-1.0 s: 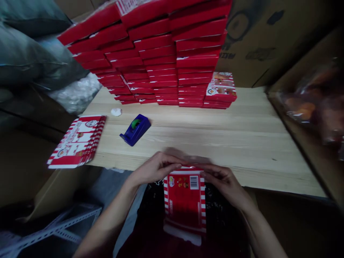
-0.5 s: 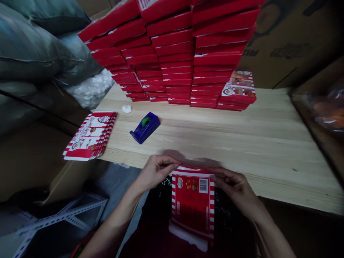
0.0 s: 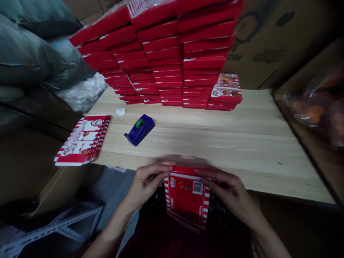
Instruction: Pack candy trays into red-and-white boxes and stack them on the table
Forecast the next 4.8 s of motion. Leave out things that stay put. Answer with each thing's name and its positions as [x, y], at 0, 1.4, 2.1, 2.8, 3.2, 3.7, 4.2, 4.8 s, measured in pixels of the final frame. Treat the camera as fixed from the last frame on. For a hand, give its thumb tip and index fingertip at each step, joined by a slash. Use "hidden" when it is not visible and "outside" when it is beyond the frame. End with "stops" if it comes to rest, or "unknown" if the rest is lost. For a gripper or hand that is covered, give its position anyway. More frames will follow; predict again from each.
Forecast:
red-and-white candy box: [187, 197] [208, 145] [199, 147] [192, 171] [182, 154] [184, 150] [185, 145] [185, 145]
clear wrapped candy tray: hidden hidden hidden hidden hidden outside hidden [150, 154]
left hand: [169, 175]/[174, 172] [133, 140]/[135, 139] [190, 142]/[170, 122] [185, 160]/[185, 147] [181, 143]/[179, 139] unknown
right hand: [201, 180]/[195, 169] [218, 170]/[226, 154] [215, 166]/[208, 156] [225, 153]/[225, 144] [202, 158]/[208, 143] outside unknown

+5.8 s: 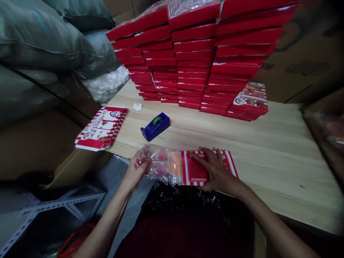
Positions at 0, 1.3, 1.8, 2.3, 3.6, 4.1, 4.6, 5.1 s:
red-and-white candy box: [207, 168] [203, 175] [200, 176] [202, 181] [195, 205] [196, 216] [198, 211] [202, 214]
clear wrapped candy tray: [163, 165] [167, 163] [173, 160] hidden hidden hidden hidden hidden
left hand: [154, 159]/[149, 148] [158, 156]/[154, 141] [173, 168]/[177, 151] [189, 160]/[200, 153] [181, 177]/[186, 175] [186, 175]/[185, 184] [191, 174]/[188, 164] [191, 181]/[199, 180]
right hand: [202, 184]/[190, 154] [190, 187]/[195, 157] [185, 191]/[192, 159] [185, 188]/[205, 152] [216, 192]/[214, 185] [217, 187]/[215, 189] [219, 182]/[218, 170] [224, 193]/[217, 187]

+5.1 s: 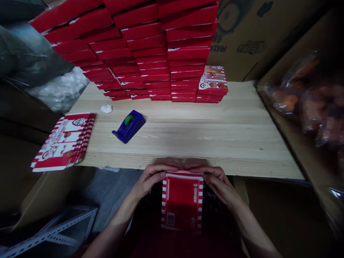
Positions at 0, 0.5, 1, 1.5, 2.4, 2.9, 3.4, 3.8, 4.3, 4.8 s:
red-and-white candy box: [182, 201] [183, 199] [181, 196] [181, 202] [180, 202] [179, 196] [180, 196] [187, 174] [180, 137] [186, 138]
left hand: [169, 172]/[177, 170] [180, 171]/[188, 162] [179, 164]/[184, 161] [176, 176]/[184, 173] [170, 183]/[177, 173] [118, 127]/[116, 131] [115, 132]/[117, 134] [116, 138]/[116, 140] [185, 140]/[160, 119] [185, 142]/[175, 121]
right hand: [199, 175]/[193, 171] [189, 169]/[183, 163] [190, 164]/[184, 160] [195, 175]/[186, 168] [192, 182]/[181, 175] [188, 176]/[181, 171] [189, 175]/[184, 169] [216, 162]/[211, 158] [196, 150]/[189, 140] [203, 149]/[190, 138]

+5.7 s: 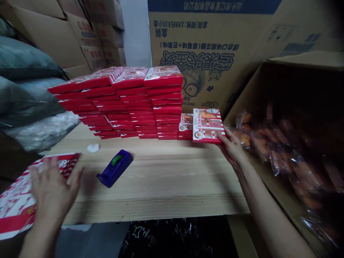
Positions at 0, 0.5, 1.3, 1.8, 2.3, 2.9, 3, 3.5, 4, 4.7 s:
red-and-white candy box: [208, 125] [190, 119] [190, 122] stops
red-and-white candy box: [30, 190] [75, 200] [162, 219] [165, 231] [177, 224] [178, 222] [177, 228] [171, 237] [173, 236] [171, 249]
right hand: [217, 133]/[218, 124] [198, 117]/[198, 116] [182, 217]/[174, 200] [178, 244]/[169, 216] [187, 220]/[185, 214] [189, 225]/[184, 211] [194, 229]/[186, 208] [175, 222]/[177, 208] [190, 210]/[189, 191] [185, 204]/[182, 202]

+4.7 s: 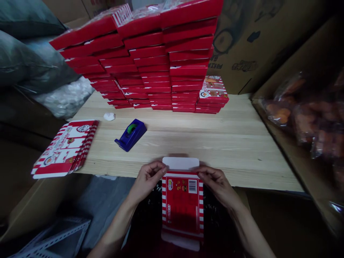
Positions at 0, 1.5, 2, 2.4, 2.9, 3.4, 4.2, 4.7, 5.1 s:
red-and-white candy box: [182, 204] [187, 206] [187, 201] [187, 206] [186, 206] [184, 206] [183, 207] [179, 205] [180, 196]
left hand: [169, 168]/[168, 174] [180, 170]/[185, 164] [180, 165]/[184, 164] [186, 172]/[187, 174] [171, 177]/[177, 170] [170, 172]/[175, 171] [169, 179]/[174, 176] [162, 178]/[164, 177] [120, 139]/[118, 137]
right hand: [198, 172]/[195, 170] [199, 173]/[192, 164] [197, 166]/[191, 164] [198, 174]/[191, 169] [202, 181]/[194, 173] [199, 182]/[191, 171] [196, 182]/[189, 173] [190, 182]/[183, 173] [192, 177]/[188, 170]

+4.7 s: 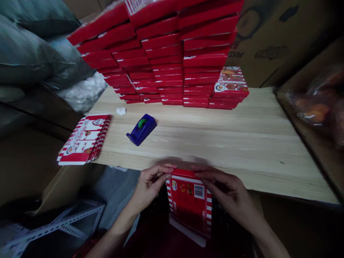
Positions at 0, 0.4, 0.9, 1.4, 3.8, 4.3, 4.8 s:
red-and-white candy box: [189, 203] [189, 193] [190, 199] hidden [190, 141] stops
clear wrapped candy tray: hidden hidden hidden hidden outside outside [268, 200]
left hand: [171, 174]/[174, 173] [131, 133]/[129, 131] [130, 132]/[132, 132] [130, 141]/[129, 143] unknown
right hand: [201, 180]/[194, 170] [203, 176]/[198, 168] [209, 180]/[203, 171] unknown

